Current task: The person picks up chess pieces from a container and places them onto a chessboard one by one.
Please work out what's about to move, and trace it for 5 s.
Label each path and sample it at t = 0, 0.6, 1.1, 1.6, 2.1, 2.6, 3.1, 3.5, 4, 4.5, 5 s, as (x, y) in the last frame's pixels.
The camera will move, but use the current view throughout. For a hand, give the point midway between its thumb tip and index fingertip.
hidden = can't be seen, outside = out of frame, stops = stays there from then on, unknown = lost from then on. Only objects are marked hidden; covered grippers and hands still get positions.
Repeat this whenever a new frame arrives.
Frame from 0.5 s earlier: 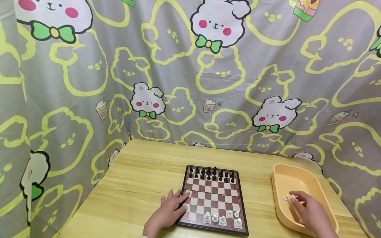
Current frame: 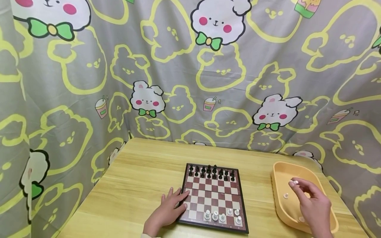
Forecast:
white chess pawn: (295, 183) (321, 183) (291, 169) (247, 163) (221, 187) (223, 200) (223, 206) stops
right hand: (296, 183) (321, 181) (291, 168) (246, 164) (219, 190) (220, 203) (221, 210) stops

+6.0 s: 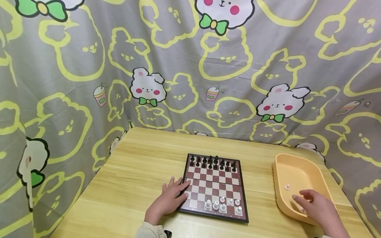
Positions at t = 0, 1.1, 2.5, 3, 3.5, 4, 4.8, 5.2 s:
white chess pawn: hidden (304, 195) (286, 179) (268, 179) (251, 180) (240, 180) (224, 179) (216, 184)
right hand: (297, 196) (306, 195) (289, 179) (269, 179) (253, 182) (241, 181) (225, 181) (216, 185)

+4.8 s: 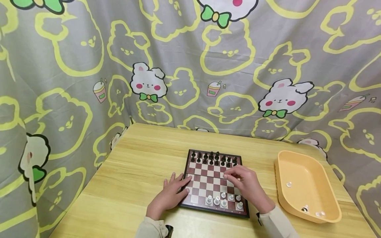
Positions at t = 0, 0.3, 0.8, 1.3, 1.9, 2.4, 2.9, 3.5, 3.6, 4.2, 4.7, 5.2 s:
white chess pawn: (225, 176) (217, 181) (215, 189) (217, 192) stops
right hand: (226, 178) (217, 182) (215, 192) (215, 196) (215, 196) (215, 197) (213, 197) (233, 182) (251, 177) (297, 188) (293, 202) (297, 205)

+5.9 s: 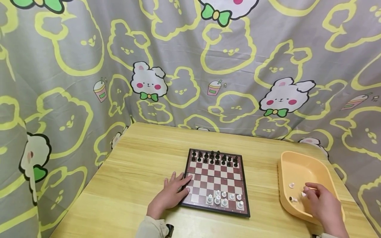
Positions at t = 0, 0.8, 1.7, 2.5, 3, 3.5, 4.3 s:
white chess pawn: (304, 193) (317, 181) (308, 180) (277, 174) (269, 169) (257, 165) (232, 161)
right hand: (309, 186) (323, 181) (315, 181) (282, 178) (272, 172) (260, 167) (235, 163)

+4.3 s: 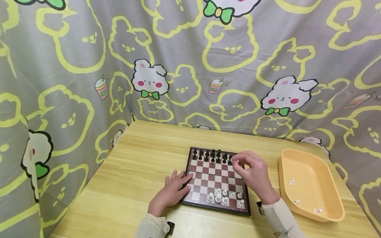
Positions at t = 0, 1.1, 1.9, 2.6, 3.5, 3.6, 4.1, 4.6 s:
white chess pawn: (233, 160) (211, 174) (210, 189) (210, 190) stops
right hand: (236, 162) (213, 178) (211, 191) (210, 193) (211, 194) (211, 194) (231, 178) (285, 176)

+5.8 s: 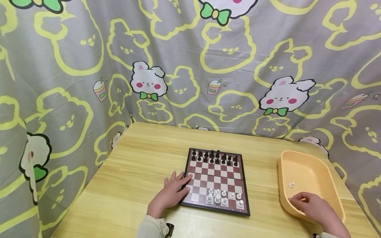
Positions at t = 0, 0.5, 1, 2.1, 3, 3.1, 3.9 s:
white chess bishop: hidden hidden hidden (324, 185) (315, 181) (307, 180) (284, 184)

